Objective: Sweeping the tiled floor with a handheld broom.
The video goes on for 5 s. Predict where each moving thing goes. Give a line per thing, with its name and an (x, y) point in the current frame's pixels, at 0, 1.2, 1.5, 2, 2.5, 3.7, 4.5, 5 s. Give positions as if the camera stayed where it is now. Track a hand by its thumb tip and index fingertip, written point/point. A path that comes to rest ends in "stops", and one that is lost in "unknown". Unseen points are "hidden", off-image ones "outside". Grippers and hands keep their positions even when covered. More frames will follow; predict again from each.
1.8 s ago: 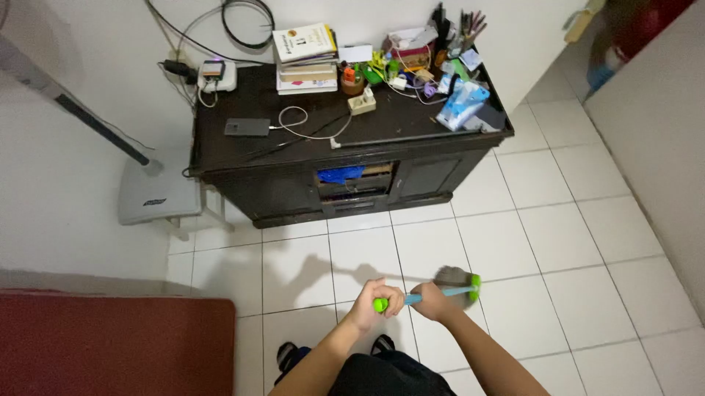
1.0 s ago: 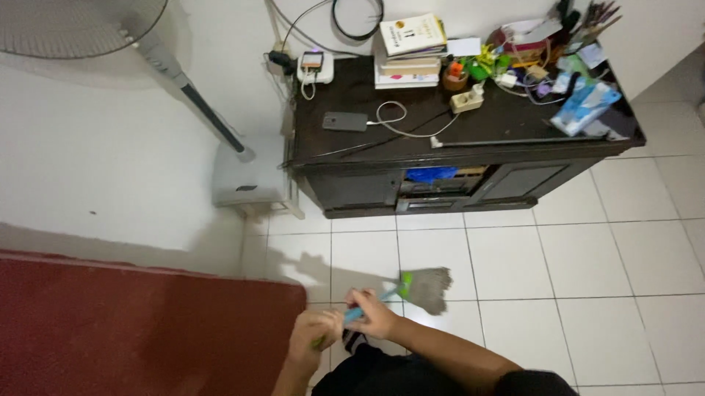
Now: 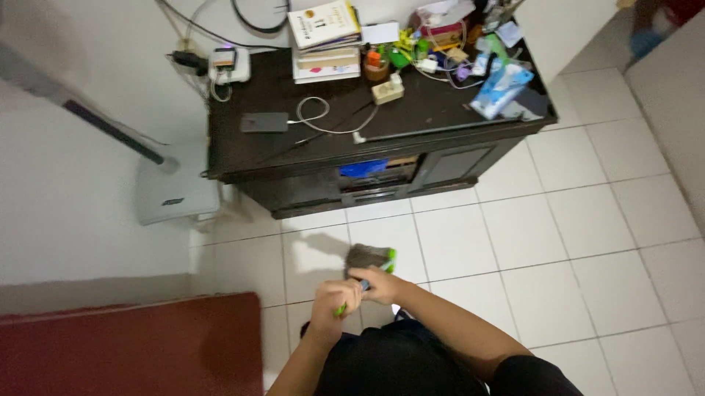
mop with blue handle and grey head: (381, 266) (285, 280) (194, 283) (294, 248) (463, 210) (205, 257) (382, 253) (495, 265)
left hand: (340, 289)/(340, 312) (224, 303)/(225, 325) (201, 308)/(198, 310) (325, 280)/(328, 276) (418, 224)/(410, 246) (217, 287)/(219, 306) (429, 325)/(414, 329) (442, 287)/(437, 312)
right hand: (349, 300)/(352, 289) (259, 318)/(262, 306) (223, 316)/(221, 307) (302, 285)/(314, 275) (423, 235)/(435, 241) (206, 292)/(226, 284) (374, 283)/(386, 286) (451, 276)/(458, 282)

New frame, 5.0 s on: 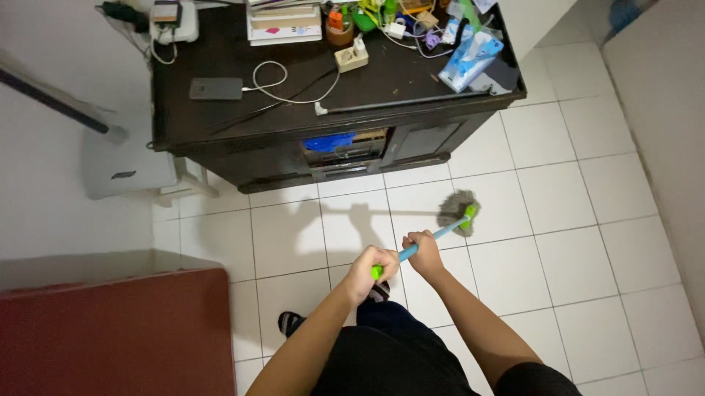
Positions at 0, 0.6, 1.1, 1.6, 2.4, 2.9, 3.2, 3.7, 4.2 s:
mop with blue handle and grey head: (443, 231) (279, 267) (157, 318) (322, 312) (432, 332) (250, 393) outside outside (474, 395)
left hand: (382, 251)/(375, 276) (251, 318)/(244, 343) (179, 387)/outside outside (363, 369)/outside outside outside outside outside
right hand: (404, 242)/(410, 248) (267, 288)/(284, 293) (177, 332)/(200, 331) (315, 320)/(331, 324) (388, 329)/(400, 334) outside/(250, 395) outside outside (414, 381)/(419, 385)

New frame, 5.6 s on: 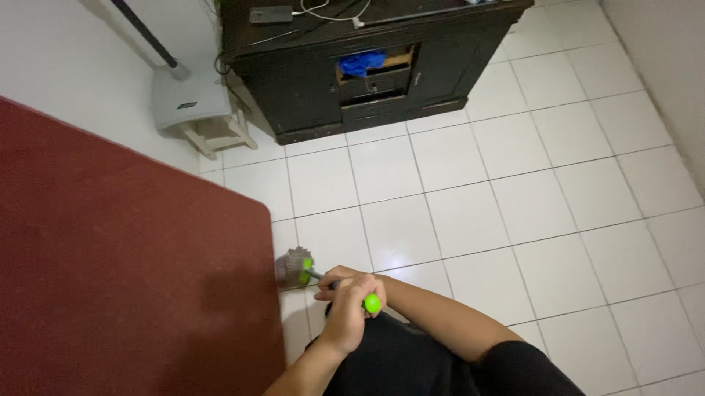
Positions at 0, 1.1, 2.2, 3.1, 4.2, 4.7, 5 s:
mop with blue handle and grey head: (317, 276) (501, 271) (349, 366) (549, 358) (301, 381) (490, 310) (559, 305)
left hand: (365, 278)/(375, 308) (430, 290)/(439, 325) outside outside outside (529, 375)/(521, 384) (524, 324)/(525, 355)
right hand: (321, 300)/(328, 295) (442, 287)/(448, 289) (345, 382)/(372, 375) (483, 350)/(498, 357) (304, 392)/(323, 389) (457, 326)/(463, 329) (496, 307)/(503, 310)

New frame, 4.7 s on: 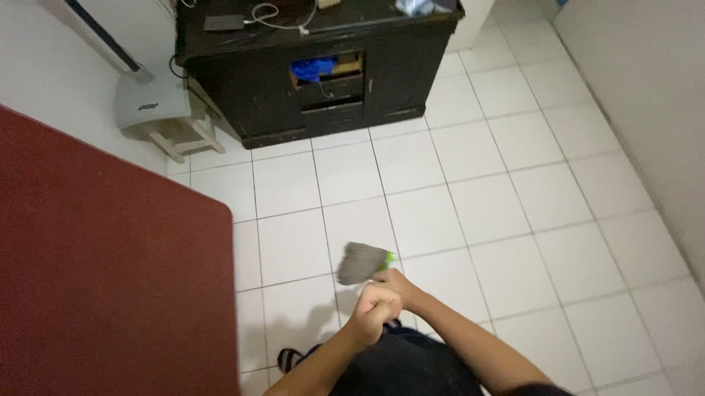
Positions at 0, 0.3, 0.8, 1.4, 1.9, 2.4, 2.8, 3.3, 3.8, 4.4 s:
mop with blue handle and grey head: (383, 265) (450, 261) (373, 253) (174, 275) (246, 252) (400, 212) (416, 206) (276, 207) (184, 214) (334, 174)
left hand: (391, 305)/(387, 316) (401, 268)/(402, 297) (297, 260)/(300, 289) (169, 288)/(176, 309) (260, 246)/(262, 280) (369, 217)/(363, 244) (342, 199)/(345, 227) (214, 200)/(213, 227) (215, 206)/(213, 224) (326, 185)/(326, 188)
right hand: (368, 290)/(374, 294) (408, 274)/(416, 278) (338, 271)/(345, 275) (186, 307)/(201, 305) (261, 293)/(272, 280) (374, 244)/(378, 243) (379, 229)/(386, 231) (256, 238)/(262, 237) (201, 249)/(204, 253) (325, 214)/(333, 216)

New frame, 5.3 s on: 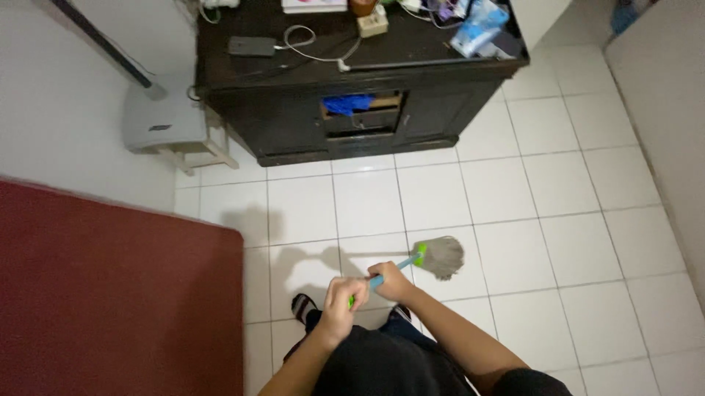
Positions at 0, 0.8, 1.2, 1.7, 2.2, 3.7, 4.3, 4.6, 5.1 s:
mop with blue handle and grey head: (403, 264) (215, 261) (343, 240) (460, 231) (369, 214) (406, 197) (394, 196) (306, 182) (191, 171)
left hand: (351, 280)/(350, 306) (273, 269)/(269, 296) (373, 270)/(365, 287) (407, 221)/(404, 258) (306, 200)/(304, 233) (421, 217)/(409, 229) (339, 182)/(325, 207) (248, 177)/(248, 200) (206, 165)/(200, 184)
right hand: (367, 279)/(373, 286) (232, 291)/(235, 281) (345, 271)/(353, 269) (420, 251)/(428, 252) (337, 240)/(345, 239) (391, 228)/(398, 232) (362, 220)/(368, 221) (280, 215)/(289, 218) (212, 214)/(225, 215)

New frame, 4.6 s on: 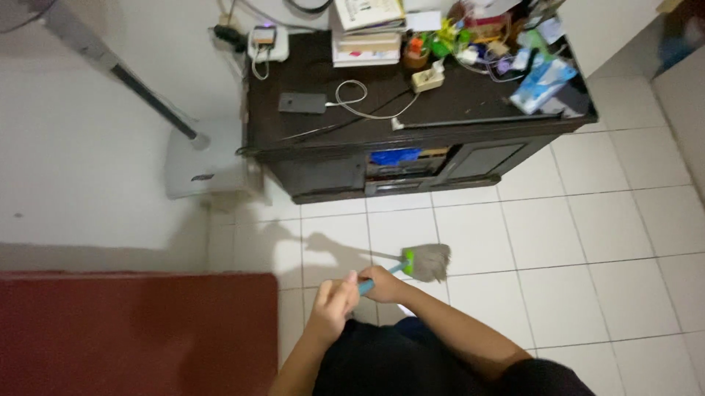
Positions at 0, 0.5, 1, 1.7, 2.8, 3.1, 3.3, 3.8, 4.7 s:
mop with blue handle and grey head: (395, 268) (278, 263) (385, 249) (541, 230) (300, 211) (343, 210) (415, 195) (530, 195) (323, 223)
left hand: (350, 284)/(348, 308) (324, 295)/(313, 311) (473, 301)/(449, 297) (493, 210)/(487, 246) (331, 234)/(324, 251) (423, 232)/(412, 249) (499, 236)/(472, 248) (487, 200)/(488, 236) (267, 246)/(276, 281)
right hand: (356, 291)/(364, 294) (287, 293)/(298, 292) (387, 278)/(386, 272) (486, 244)/(493, 249) (295, 253)/(304, 249) (339, 253)/(355, 249) (407, 237)/(407, 227) (481, 222)/(493, 225) (291, 265)/(309, 260)

